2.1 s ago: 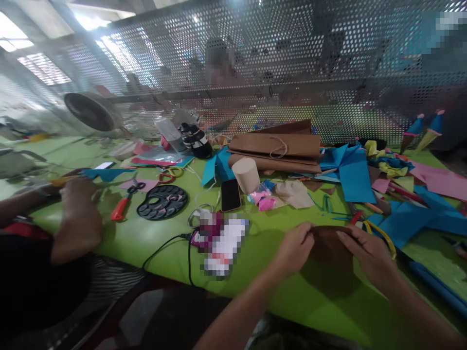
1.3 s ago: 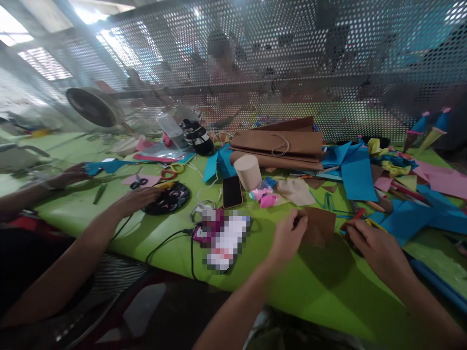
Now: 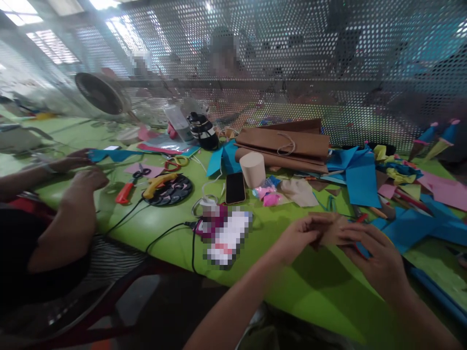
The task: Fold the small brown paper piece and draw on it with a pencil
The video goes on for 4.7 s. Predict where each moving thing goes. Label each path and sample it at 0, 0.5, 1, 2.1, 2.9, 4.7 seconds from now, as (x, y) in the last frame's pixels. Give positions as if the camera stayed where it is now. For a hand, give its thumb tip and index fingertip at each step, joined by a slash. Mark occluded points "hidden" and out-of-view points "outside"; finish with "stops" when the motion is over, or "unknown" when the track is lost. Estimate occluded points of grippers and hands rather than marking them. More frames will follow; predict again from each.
small brown paper piece: (331, 232) (332, 233) (332, 225) (341, 234) (346, 238) (349, 232)
left hand: (330, 236)/(333, 223) (329, 235)/(332, 223) (333, 239)/(327, 212) (332, 235)/(339, 225) (333, 237)/(329, 249) (345, 247)/(336, 253)
right hand: (345, 242)/(339, 237) (344, 233)/(343, 237) (344, 234)/(345, 239) (343, 238)/(341, 229) (341, 242)/(342, 225) (342, 237)/(343, 225)

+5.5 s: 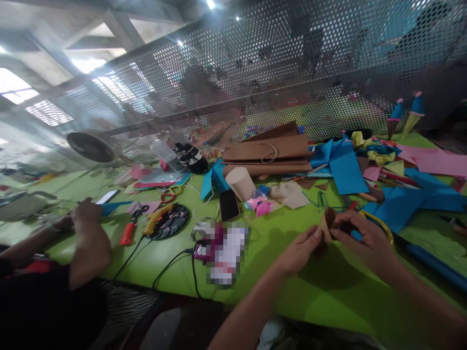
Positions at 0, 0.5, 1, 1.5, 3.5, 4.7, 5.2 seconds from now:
left hand: (323, 230)/(329, 238) (326, 233)/(327, 239) (330, 237)/(334, 233) (320, 229)/(328, 223) (316, 230)/(308, 226) (315, 229)/(321, 224) (317, 231)/(323, 237)
right hand: (333, 228)/(332, 228) (337, 226)/(342, 231) (341, 222)/(347, 230) (331, 227)/(341, 236) unknown

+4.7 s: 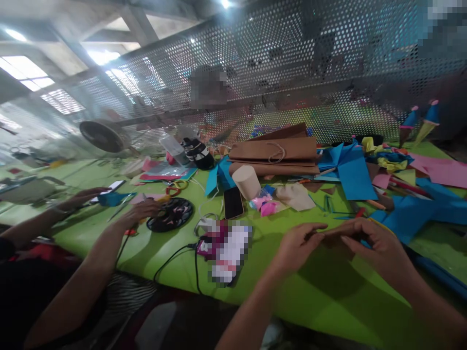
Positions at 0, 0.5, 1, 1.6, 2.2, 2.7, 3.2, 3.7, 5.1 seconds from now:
small brown paper piece: (340, 232) (337, 236) (335, 238) (333, 239) (335, 240) (334, 239) (334, 243) (333, 247) (337, 240)
left hand: (322, 234)/(328, 229) (323, 236)/(329, 242) (325, 238)/(322, 247) (324, 238)/(316, 251) (329, 241)/(319, 252) (328, 250)/(321, 248) (328, 250)/(322, 256) (330, 252)/(328, 255) (331, 247)/(322, 253)
right hand: (342, 235)/(342, 239) (345, 234)/(344, 238) (344, 238)/(342, 243) (343, 238)/(341, 241) (347, 238)/(345, 241) (343, 237)/(345, 240) (343, 237)/(343, 241) (346, 241)/(340, 242) (345, 246)/(339, 248)

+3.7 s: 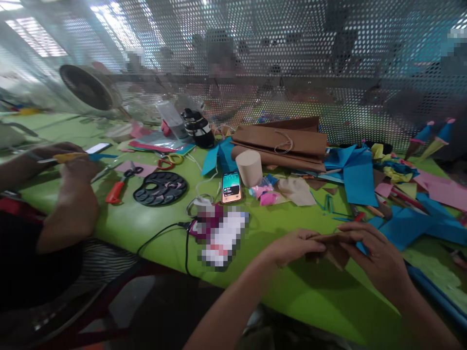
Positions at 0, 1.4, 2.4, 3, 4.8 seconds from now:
small brown paper piece: (333, 246) (338, 240) (335, 236) (335, 234) (333, 225)
left hand: (332, 251)/(326, 253) (332, 247)/(319, 250) (325, 248)/(320, 250) (335, 248)/(335, 241) (329, 238)/(328, 235)
right hand: (345, 242)/(340, 242) (344, 247)/(339, 248) (339, 242)/(342, 249) (335, 245)/(336, 240) (348, 238)/(347, 228)

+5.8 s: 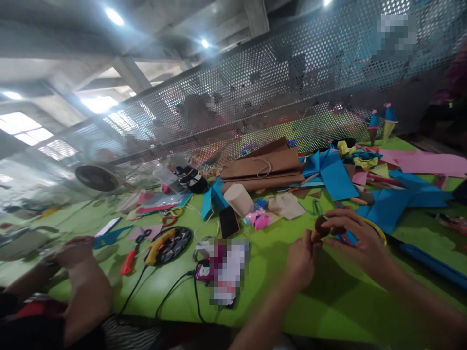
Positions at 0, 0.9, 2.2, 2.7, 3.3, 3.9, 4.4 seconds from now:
small brown paper piece: (320, 228) (307, 226) (313, 224) (315, 223) (321, 223) (321, 226) (315, 225)
left hand: (319, 241)/(319, 239) (308, 235)/(312, 241) (308, 235)/(315, 240) (316, 234)/(317, 238) (311, 233)/(311, 246) (313, 239)/(316, 247) (309, 228)/(315, 239)
right hand: (327, 236)/(324, 229) (443, 245)/(434, 225) (430, 251)/(416, 237) (313, 225)/(316, 230) (326, 217)/(331, 223) (323, 222)/(327, 229) (319, 230)/(319, 226)

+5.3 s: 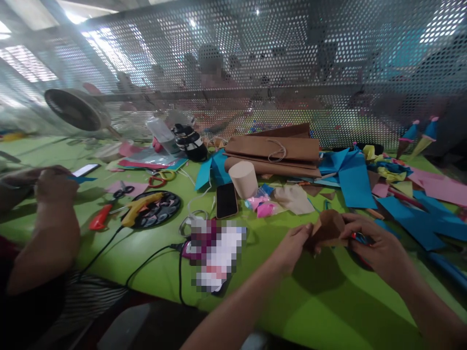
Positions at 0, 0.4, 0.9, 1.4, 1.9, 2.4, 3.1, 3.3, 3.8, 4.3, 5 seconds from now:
small brown paper piece: (328, 228) (330, 227) (324, 225) (326, 225) (328, 224) (330, 224) (323, 228) (323, 226) (321, 226) (322, 227) (328, 254)
left hand: (314, 220)/(318, 241) (323, 230)/(324, 227) (311, 219)/(324, 232) unknown
right hand: (346, 238)/(343, 239) (348, 238)/(344, 236) (346, 236)/(344, 236) (346, 235)/(344, 236) (339, 236)/(342, 235) (339, 234)/(342, 234) (336, 232)/(337, 216) (337, 231)/(338, 210) (340, 226)/(337, 207) (339, 229)/(336, 210) (332, 238)/(324, 227)

